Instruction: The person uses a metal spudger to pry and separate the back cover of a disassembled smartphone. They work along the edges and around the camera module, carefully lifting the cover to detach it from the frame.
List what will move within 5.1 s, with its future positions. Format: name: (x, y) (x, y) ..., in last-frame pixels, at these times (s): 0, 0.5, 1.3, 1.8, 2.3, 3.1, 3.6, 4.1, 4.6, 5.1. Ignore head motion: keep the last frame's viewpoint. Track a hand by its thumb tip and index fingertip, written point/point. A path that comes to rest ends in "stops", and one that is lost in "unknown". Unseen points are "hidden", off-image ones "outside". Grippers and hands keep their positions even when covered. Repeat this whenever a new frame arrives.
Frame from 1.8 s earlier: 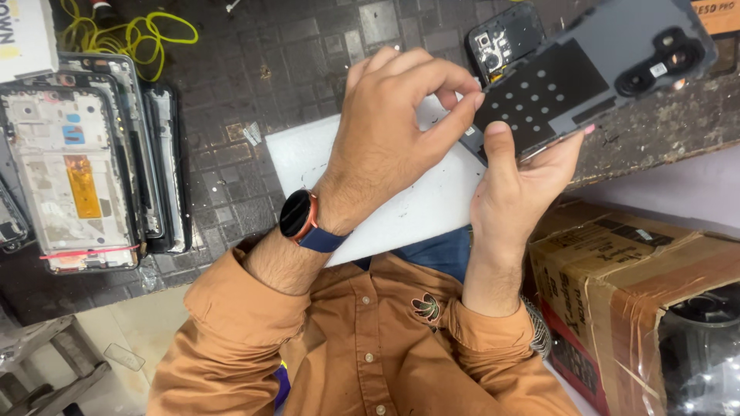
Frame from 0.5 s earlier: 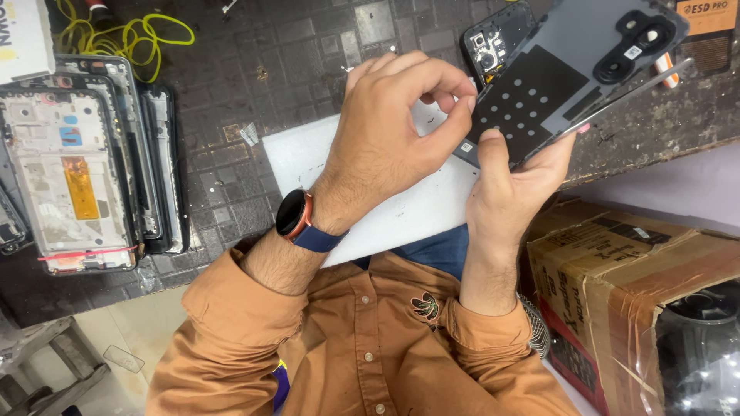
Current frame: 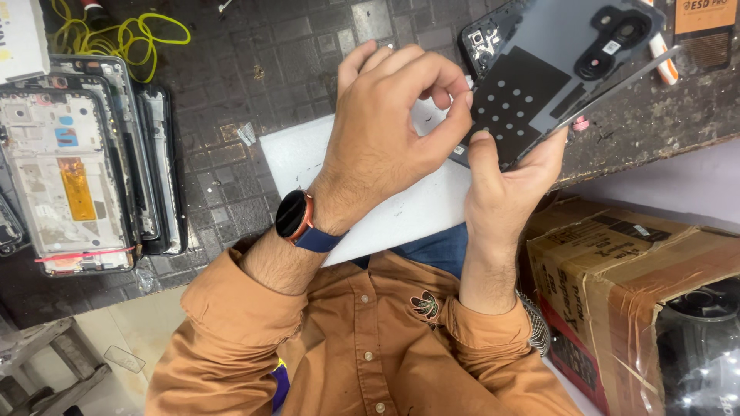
dark grey phone back cover: (557, 74) (537, 69) (535, 67) (539, 66) (535, 69) (519, 67) (528, 67) (515, 81) (500, 80) (495, 85)
metal spudger: (587, 106) (580, 105) (588, 100) (590, 102) (583, 103) (580, 98) (590, 99) (582, 102) (573, 100) (570, 103)
left hand: (460, 101)/(455, 100) (454, 97)/(448, 100) (412, 44)/(415, 59) (455, 68)/(436, 75) (459, 96)/(453, 96) (450, 88)/(445, 94) (440, 64)/(438, 69) (435, 55)/(426, 87) (447, 57)/(442, 64) (440, 69)/(434, 77)
right hand: (482, 134)/(520, 99) (478, 135)/(516, 97) (483, 138)/(519, 95) (485, 139)/(524, 92) (481, 138)/(519, 96) (474, 137)/(507, 99) (484, 141)/(518, 98) (481, 150)/(509, 102) (475, 156)/(503, 106) (474, 158)/(493, 122)

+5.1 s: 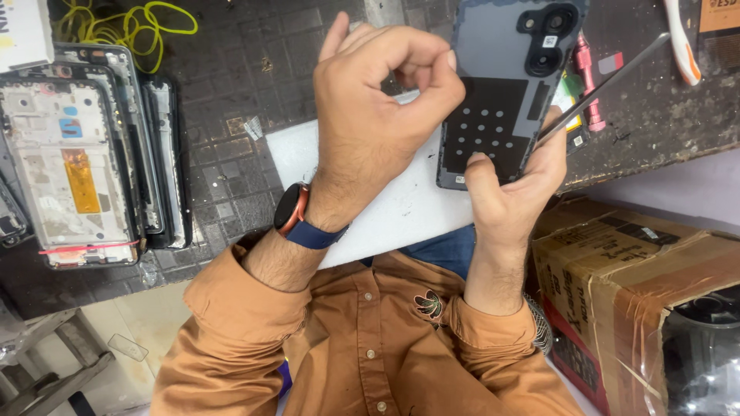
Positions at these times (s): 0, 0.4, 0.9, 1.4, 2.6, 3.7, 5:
dark grey phone back cover: (506, 81) (494, 82) (481, 82) (473, 93) (504, 96) (503, 82) (508, 100)
metal spudger: (585, 102) (577, 102) (571, 126) (511, 180) (581, 141) (586, 129) (597, 165)
left hand: (450, 64)/(443, 72) (441, 66)/(432, 73) (434, 55)/(420, 74) (433, 53)/(414, 75) (447, 57)/(445, 58) (470, 105)/(452, 101) (453, 79)/(443, 89)
right hand: (482, 156)/(503, 120) (478, 154)/(498, 136) (465, 147)/(500, 156) (441, 152)/(472, 166) (468, 161)/(501, 157) (466, 140)/(504, 145) (492, 169)/(525, 178)

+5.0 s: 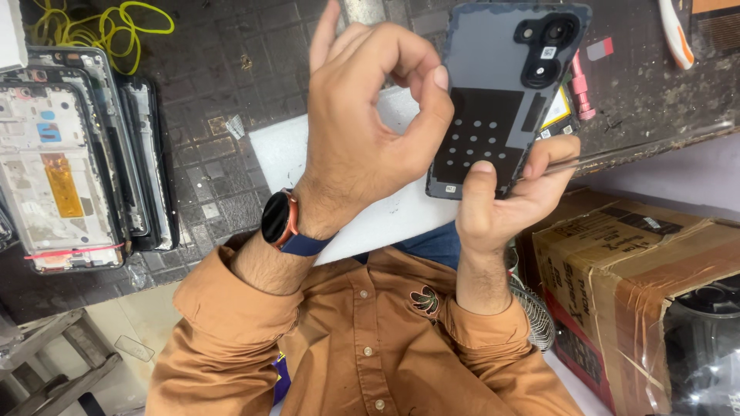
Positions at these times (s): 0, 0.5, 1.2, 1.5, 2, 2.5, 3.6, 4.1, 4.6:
dark grey phone back cover: (499, 95) (504, 93) (506, 86) (475, 86) (393, 117) (367, 163) (363, 157) (365, 156) (369, 153)
metal spudger: (592, 159) (591, 160) (597, 142) (591, 139) (577, 124) (503, 160) (465, 281) (446, 282) (456, 280)
left hand: (438, 75)/(427, 86) (437, 74)/(427, 79) (423, 62)/(411, 85) (460, 89)/(418, 96) (390, 106)/(356, 124) (382, 155)/(333, 130) (397, 172)/(319, 125) (399, 170)/(325, 125) (403, 168)/(333, 128)
right hand: (485, 165)/(519, 174) (484, 165)/(517, 176) (503, 161)/(531, 165) (539, 148)/(530, 151) (544, 138)/(518, 129) (473, 135)/(472, 107) (435, 250)/(453, 254) (427, 241)/(435, 251) (431, 247)/(446, 252)

